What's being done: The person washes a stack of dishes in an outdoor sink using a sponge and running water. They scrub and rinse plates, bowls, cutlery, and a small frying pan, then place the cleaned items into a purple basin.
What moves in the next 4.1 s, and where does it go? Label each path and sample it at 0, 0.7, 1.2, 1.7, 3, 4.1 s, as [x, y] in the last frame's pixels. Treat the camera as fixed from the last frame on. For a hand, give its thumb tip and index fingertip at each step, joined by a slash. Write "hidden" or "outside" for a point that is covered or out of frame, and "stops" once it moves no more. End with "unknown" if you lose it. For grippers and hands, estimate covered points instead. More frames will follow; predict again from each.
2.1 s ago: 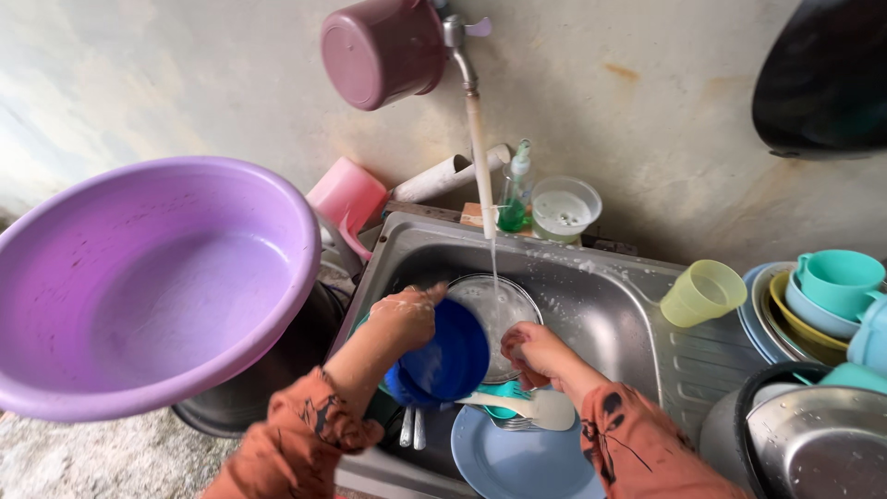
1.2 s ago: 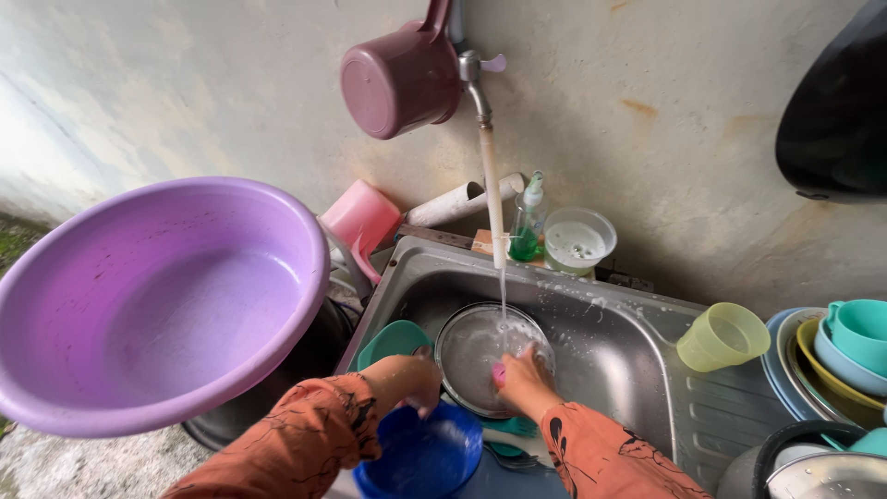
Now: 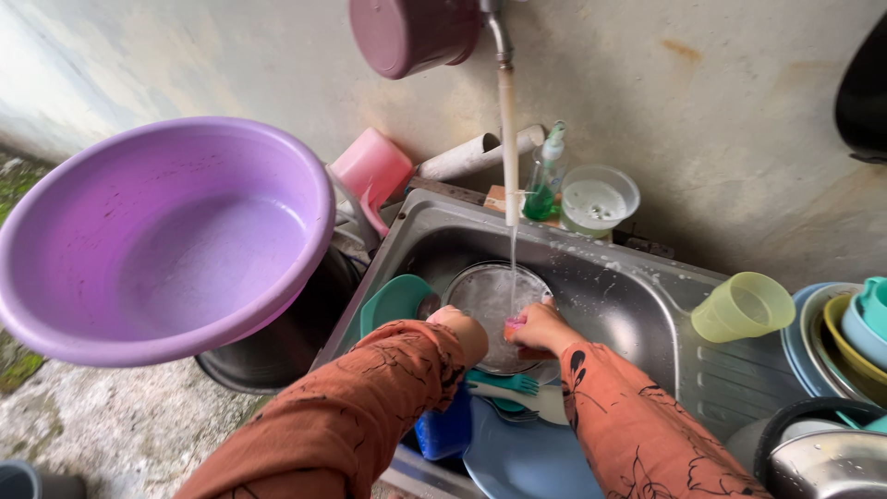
dark blue plastic bowl: [443, 423] [458, 404] stops
pink and orange sponge: [517, 330] [509, 337] [504, 270] [527, 285] [557, 355] hidden
shallow stainless steel bowl: [496, 310] [486, 307] [488, 273] [530, 326] [518, 287] [616, 373]
left hand: [464, 352]/[463, 346] [446, 289]/[438, 285] [468, 259]/[464, 238] [473, 288]/[467, 286] [470, 267]/[457, 270] [440, 364]/[422, 377]
right hand: [512, 341]/[519, 327] [498, 333]/[503, 329] [497, 279]/[510, 255] [528, 304]/[519, 272] [582, 302]/[545, 292] [660, 362]/[667, 340]

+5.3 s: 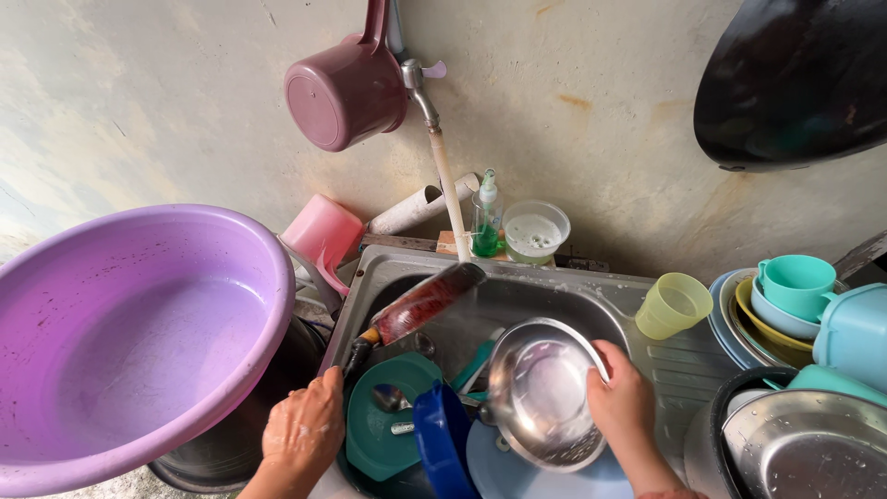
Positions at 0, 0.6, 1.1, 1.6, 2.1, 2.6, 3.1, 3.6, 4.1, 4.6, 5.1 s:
pink and orange sponge: hidden hidden [535, 225] [522, 231] [448, 367] [458, 317] [485, 303] [492, 361] [441, 319] [453, 312] [464, 306]
shallow stainless steel bowl: [549, 394] [492, 397] stops
small dark frying pan with black handle: [427, 302] [448, 332] [465, 334] [474, 336] [473, 341] [476, 343] [489, 349] [467, 335] [486, 327] [537, 401] [509, 358]
left hand: [330, 399]/[329, 393] [430, 416]/[428, 431] unknown
right hand: [591, 371]/[594, 347] [554, 351]/[559, 343] [536, 219]/[536, 215] [531, 211]/[525, 214] [456, 375]/[443, 371] [465, 339]/[446, 326] [493, 313]/[482, 303] [492, 370]/[491, 364] [439, 332]/[431, 303] [489, 359]/[485, 338] [467, 342]/[458, 327]

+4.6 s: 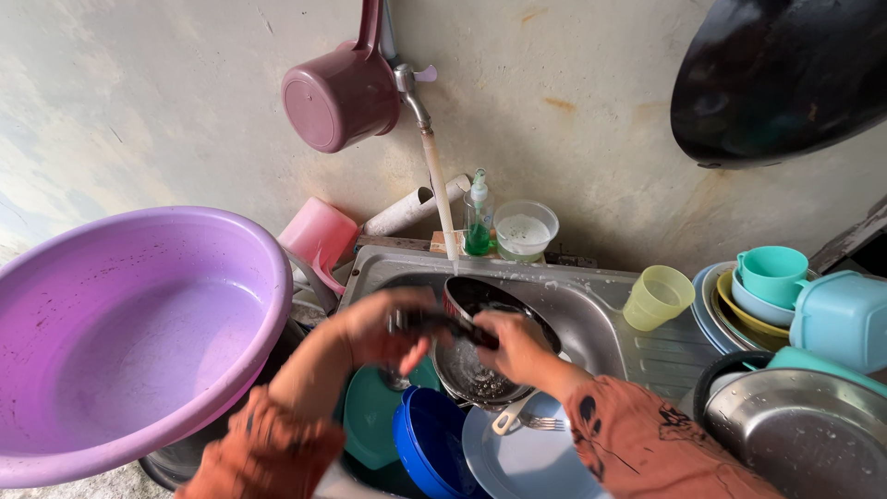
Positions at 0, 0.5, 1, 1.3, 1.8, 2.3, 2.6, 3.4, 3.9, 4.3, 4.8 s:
pink and orange sponge: [445, 310] [456, 304] [466, 297] [498, 347] [517, 354] [540, 363] [576, 332] [512, 342] [473, 280] [476, 312] [480, 351]
small dark frying pan with black handle: [502, 316] [491, 323] [507, 329] [474, 322] [507, 353] [481, 332] [497, 334] [471, 359] [484, 365] [474, 349] [479, 379]
left hand: [419, 308]/[433, 335] [450, 290]/[437, 295] [458, 300]/[453, 296] [425, 291]/[416, 294] [481, 318]/[491, 339] [449, 316]/[441, 330] [449, 319]/[444, 328] [399, 322]/[419, 326] [448, 317]/[452, 327] [419, 309]/[423, 318] [420, 340]/[426, 351]
right hand: [479, 353]/[475, 333] [459, 338]/[450, 324] [469, 313]/[463, 280] [517, 366]/[497, 363] [527, 287]/[505, 270] [551, 320]/[526, 318] [544, 301]/[529, 279] [494, 407]/[499, 353] [469, 280]/[466, 270] [513, 306]/[514, 303] [468, 309]/[461, 297]

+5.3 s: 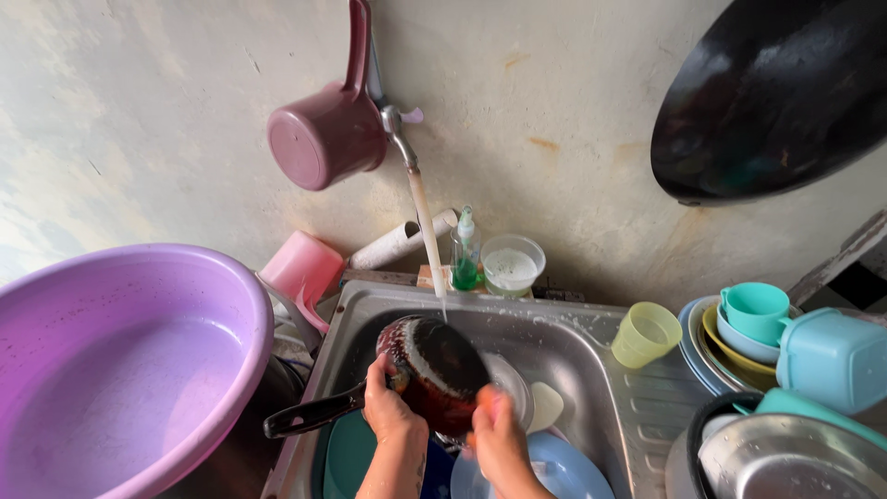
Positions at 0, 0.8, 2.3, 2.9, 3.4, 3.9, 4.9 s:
pink and orange sponge: [477, 427] [510, 271] stops
small dark frying pan with black handle: [435, 374] [401, 384] [451, 366] [470, 368] [469, 356] [494, 374] [421, 359]
left hand: [379, 356]/[384, 373] [348, 366]/[362, 362] [463, 440]/[464, 408] [473, 365]/[470, 332] [455, 330]/[446, 339] [482, 338]/[480, 354] [388, 359]/[363, 341]
right hand: [481, 407]/[482, 395] [452, 325]/[447, 329] [495, 382]/[489, 380] [514, 359]/[509, 332] [507, 342]/[514, 309] [528, 370]/[539, 341] [466, 384]/[464, 383]

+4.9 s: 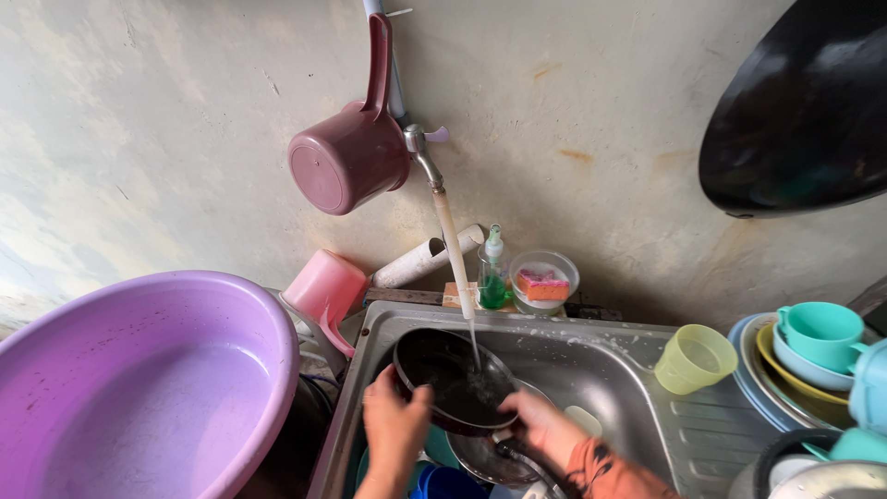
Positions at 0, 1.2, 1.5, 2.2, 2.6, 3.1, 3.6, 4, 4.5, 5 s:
small dark frying pan with black handle: [456, 381] [457, 376] [480, 400] [491, 397] [503, 378] [513, 372] [501, 381] [448, 381] [434, 385] [448, 359]
left hand: [424, 386]/[397, 366] [466, 454]/[446, 432] [557, 445]/[540, 427] [473, 430]/[472, 403] [502, 437]/[490, 405] [479, 425]/[473, 390] [435, 396]/[452, 387] [401, 406]/[414, 393] [394, 411]/[404, 401] [440, 345]/[445, 352]
right hand: [502, 404]/[499, 402] [501, 388]/[498, 375] [528, 385]/[522, 380] [584, 393]/[586, 395] [571, 384]/[561, 379] [580, 373]/[571, 364] [566, 379]/[557, 366] [506, 355]/[499, 356] [485, 381]/[488, 377] [514, 392]/[509, 373]

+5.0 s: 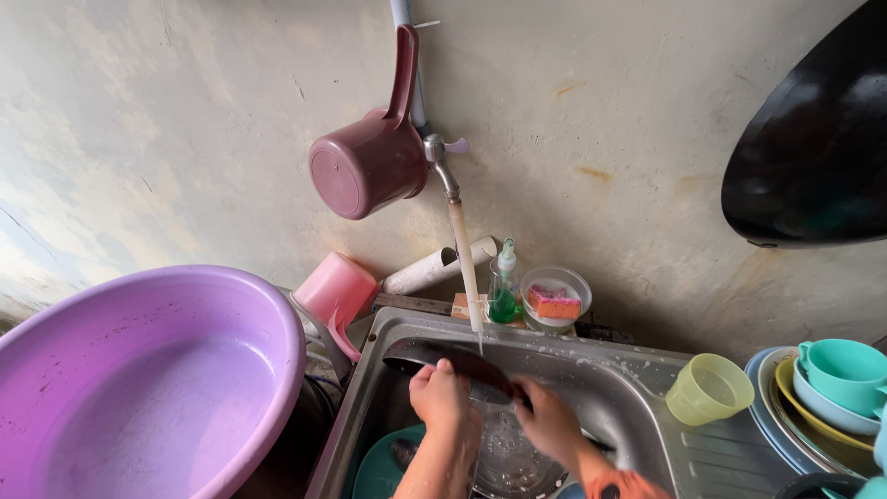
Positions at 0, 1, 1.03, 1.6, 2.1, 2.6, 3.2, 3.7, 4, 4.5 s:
shallow stainless steel bowl: [507, 450] [507, 450] [507, 450] [507, 450] [505, 423] [509, 394] [510, 422] [482, 382] [458, 396] [479, 413]
small dark frying pan with black handle: [450, 370] [434, 365] [435, 368] [499, 389] [611, 397] [620, 419] [625, 433] [617, 440] [574, 422] [571, 402]
left hand: [443, 356]/[448, 364] [448, 341]/[438, 348] [445, 349]/[435, 357] [456, 449]/[457, 429] [536, 491]/[532, 442] [513, 409]/[519, 402] [453, 381]/[468, 387] [425, 348]/[448, 354] [394, 366]/[417, 368] [435, 371]/[451, 379]
right hand: [515, 410]/[511, 390] [498, 389]/[502, 378] [502, 391]/[507, 383] [578, 461]/[595, 447] outside outside outside outside outside/[611, 494] outside/[612, 487]

